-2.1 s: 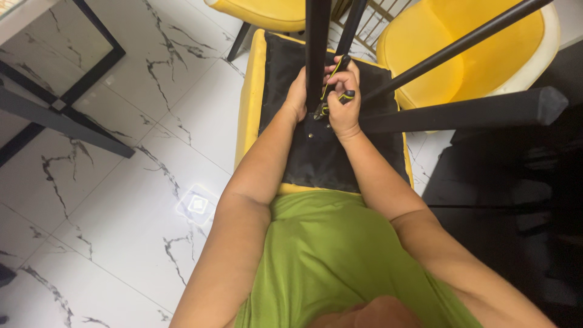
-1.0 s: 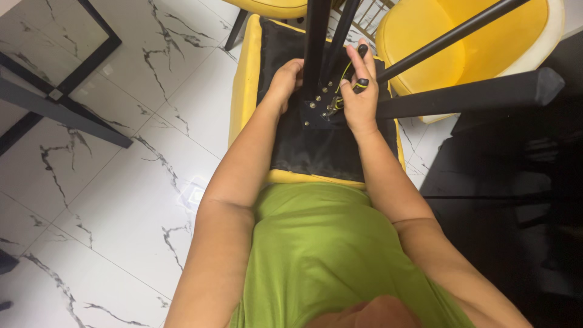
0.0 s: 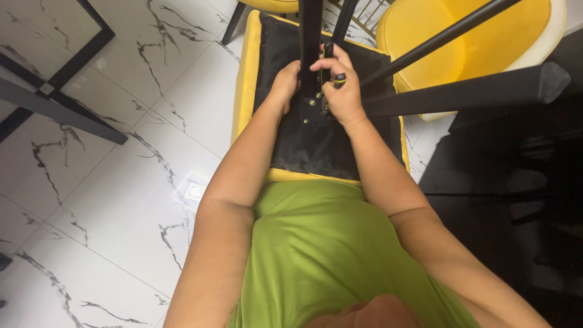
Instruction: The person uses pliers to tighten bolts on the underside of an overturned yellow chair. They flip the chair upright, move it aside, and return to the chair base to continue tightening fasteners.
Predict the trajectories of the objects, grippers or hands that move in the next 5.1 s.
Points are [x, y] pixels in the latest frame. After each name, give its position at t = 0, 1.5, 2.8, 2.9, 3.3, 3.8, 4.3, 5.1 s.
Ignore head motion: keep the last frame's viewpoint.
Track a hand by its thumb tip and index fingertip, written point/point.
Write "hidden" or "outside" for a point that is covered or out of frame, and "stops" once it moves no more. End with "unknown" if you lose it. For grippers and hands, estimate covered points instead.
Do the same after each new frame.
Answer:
black and yellow pliers: [330, 80] [367, 83] [346, 83] [344, 83] [317, 86] [379, 143] [394, 79] [360, 83]
left hand: [299, 63]/[313, 62] [325, 112]/[325, 109] [301, 92]/[302, 86] [300, 90]/[301, 84] [301, 89]/[302, 78] [296, 121]/[294, 115] [295, 121]/[297, 118] [317, 119]/[332, 100]
right hand: [332, 83]/[320, 67] [366, 85]/[368, 69] [344, 81]/[342, 61] [341, 83]/[338, 70] [322, 95]/[309, 82] [382, 152]/[367, 144] [401, 79]/[401, 68] [366, 85]/[360, 51]

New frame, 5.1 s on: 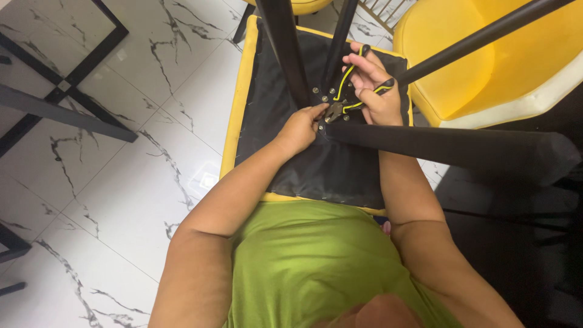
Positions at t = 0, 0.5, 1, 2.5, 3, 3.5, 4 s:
black and yellow pliers: [352, 91] [354, 92] [346, 96] [342, 75] [365, 80] [357, 75] [353, 72]
square yellow chair with black legs: [319, 118] [317, 119] [313, 117] [302, 109] stops
left hand: [312, 125]/[328, 105] [313, 123]/[329, 104] [313, 123]/[330, 103] [317, 106]/[325, 107] [341, 95]/[345, 89] [329, 83]/[333, 89] [329, 85]/[330, 86]
right hand: [358, 93]/[350, 59] [361, 94]/[360, 55] [350, 99]/[350, 75] [351, 85]/[342, 72] [355, 94]/[362, 65] [359, 77]/[364, 54] [351, 80]/[356, 55]

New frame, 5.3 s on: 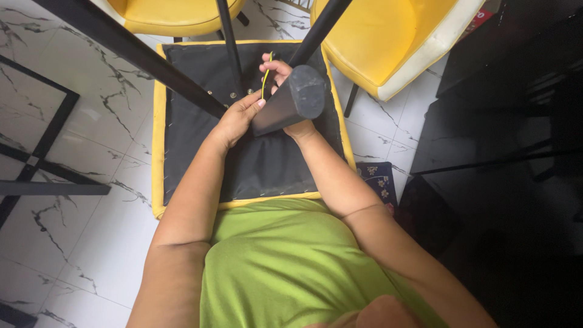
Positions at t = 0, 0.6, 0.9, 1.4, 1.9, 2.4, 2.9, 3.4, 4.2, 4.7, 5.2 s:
black and yellow pliers: [268, 80] [266, 79] [263, 80] [262, 84] [256, 81] [361, 62] [368, 150] [347, 145] [340, 115] [328, 138] [295, 120]
square yellow chair with black legs: [250, 124] [249, 124] [248, 125] [250, 122] [248, 121] [245, 134] [246, 134] [245, 136] [230, 155] [212, 158] [189, 177]
left hand: [263, 102]/[271, 92] [262, 102]/[270, 90] [261, 103]/[269, 91] [261, 104]/[266, 92] [256, 104]/[263, 91] [202, 144]/[198, 118] [198, 236]/[185, 219] [192, 253]/[162, 228] [168, 227]/[100, 218] [132, 229]/[100, 216] [126, 267]/[90, 259]
right hand: [265, 89]/[264, 65] [257, 103]/[257, 82] [261, 96]/[256, 82] [252, 104]/[259, 94] [267, 93]/[269, 97] [348, 60]/[337, 48] [355, 152]/[347, 131] [341, 152]/[328, 136] [325, 116]/[321, 106] [320, 90]/[310, 95] [268, 80]/[264, 84]

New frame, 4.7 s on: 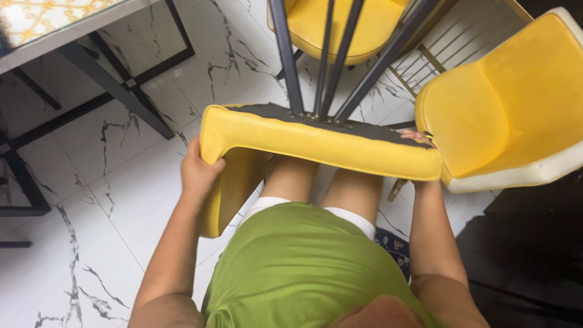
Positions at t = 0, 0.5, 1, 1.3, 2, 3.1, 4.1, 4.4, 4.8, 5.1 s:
black and yellow pliers: [403, 180] [380, 151] [343, 128] [325, 102] [310, 97] [306, 90] [290, 42] [323, 91] [301, 112] [305, 101]
square yellow chair with black legs: [310, 141] [280, 146] [242, 134] [225, 118] [223, 103] [223, 110] [201, 69] [196, 60] [206, 54] [213, 65]
left hand: [222, 159]/[206, 134] [198, 185]/[175, 163] [157, 174]/[136, 145] [145, 133]/[122, 108] [158, 105]/[143, 95] [202, 173]/[195, 175] [147, 92]/[91, 81] [143, 80]/[96, 73] [145, 74]/[117, 65] [140, 75]/[122, 69]
right hand: [420, 139]/[409, 138] [379, 108]/[373, 109] [328, 89]/[322, 95] [309, 59]/[304, 78] [294, 75]/[296, 80] [289, 70]/[293, 75] [273, 20]/[280, 23] [307, 73]/[307, 72] [300, 84]/[295, 88] [304, 77]/[301, 81]

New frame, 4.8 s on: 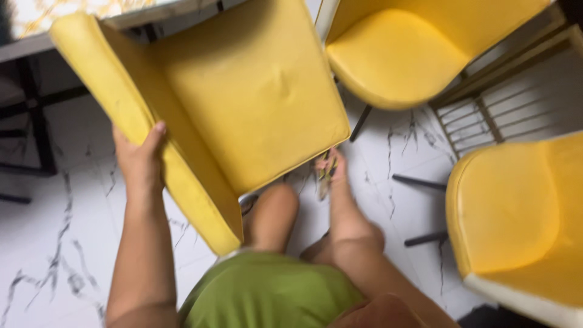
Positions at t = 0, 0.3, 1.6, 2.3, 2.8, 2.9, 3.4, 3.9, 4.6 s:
black and yellow pliers: [326, 171] [334, 160] [268, 216] [248, 270] [219, 321] [217, 316] [200, 239] [167, 132] [157, 78]
square yellow chair with black legs: [237, 109] [243, 110] [263, 122] [218, 160] [137, 224] [120, 232] [93, 223] [78, 155] [51, 113]
left hand: [161, 126]/[133, 108] [157, 120]/[139, 107] [142, 23]/[151, 26] [26, 103]/[49, 116] outside outside outside outside outside
right hand: [333, 142]/[327, 144] [340, 134]/[335, 136] [256, 232]/[264, 179] [236, 282]/[227, 247] outside/[185, 311] [220, 321]/[182, 304] [198, 246]/[180, 224] [165, 140]/[157, 119] [150, 82]/[140, 62]

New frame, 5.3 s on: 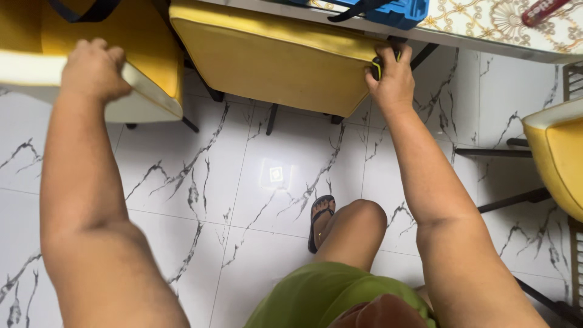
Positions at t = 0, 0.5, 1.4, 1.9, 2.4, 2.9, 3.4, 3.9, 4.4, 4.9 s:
black and yellow pliers: [377, 68] [375, 120] [455, 285] outside outside outside [451, 295] [510, 293] [452, 273] [461, 304]
square yellow chair with black legs: [278, 59] [286, 49] stops
curved yellow chair with white rim: [118, 64] [131, 153] [355, 207] [366, 214] [362, 198] [437, 214] [485, 227] [425, 186] [429, 193] [461, 229]
left hand: [122, 81]/[117, 64] [265, 185]/[262, 169] outside [363, 191]/[371, 175] [289, 114]/[297, 106] [402, 115]/[418, 109] [463, 158]/[448, 122] [490, 114]/[495, 71] [504, 123]/[500, 88] [574, 160]/outside
right hand: [367, 69]/[378, 48] [375, 136]/[362, 110] [448, 306]/[445, 282] outside/[451, 317] outside/[428, 322] outside [424, 311]/[443, 261] [522, 276]/[542, 254] [459, 249]/[454, 244] [478, 285]/[485, 274]

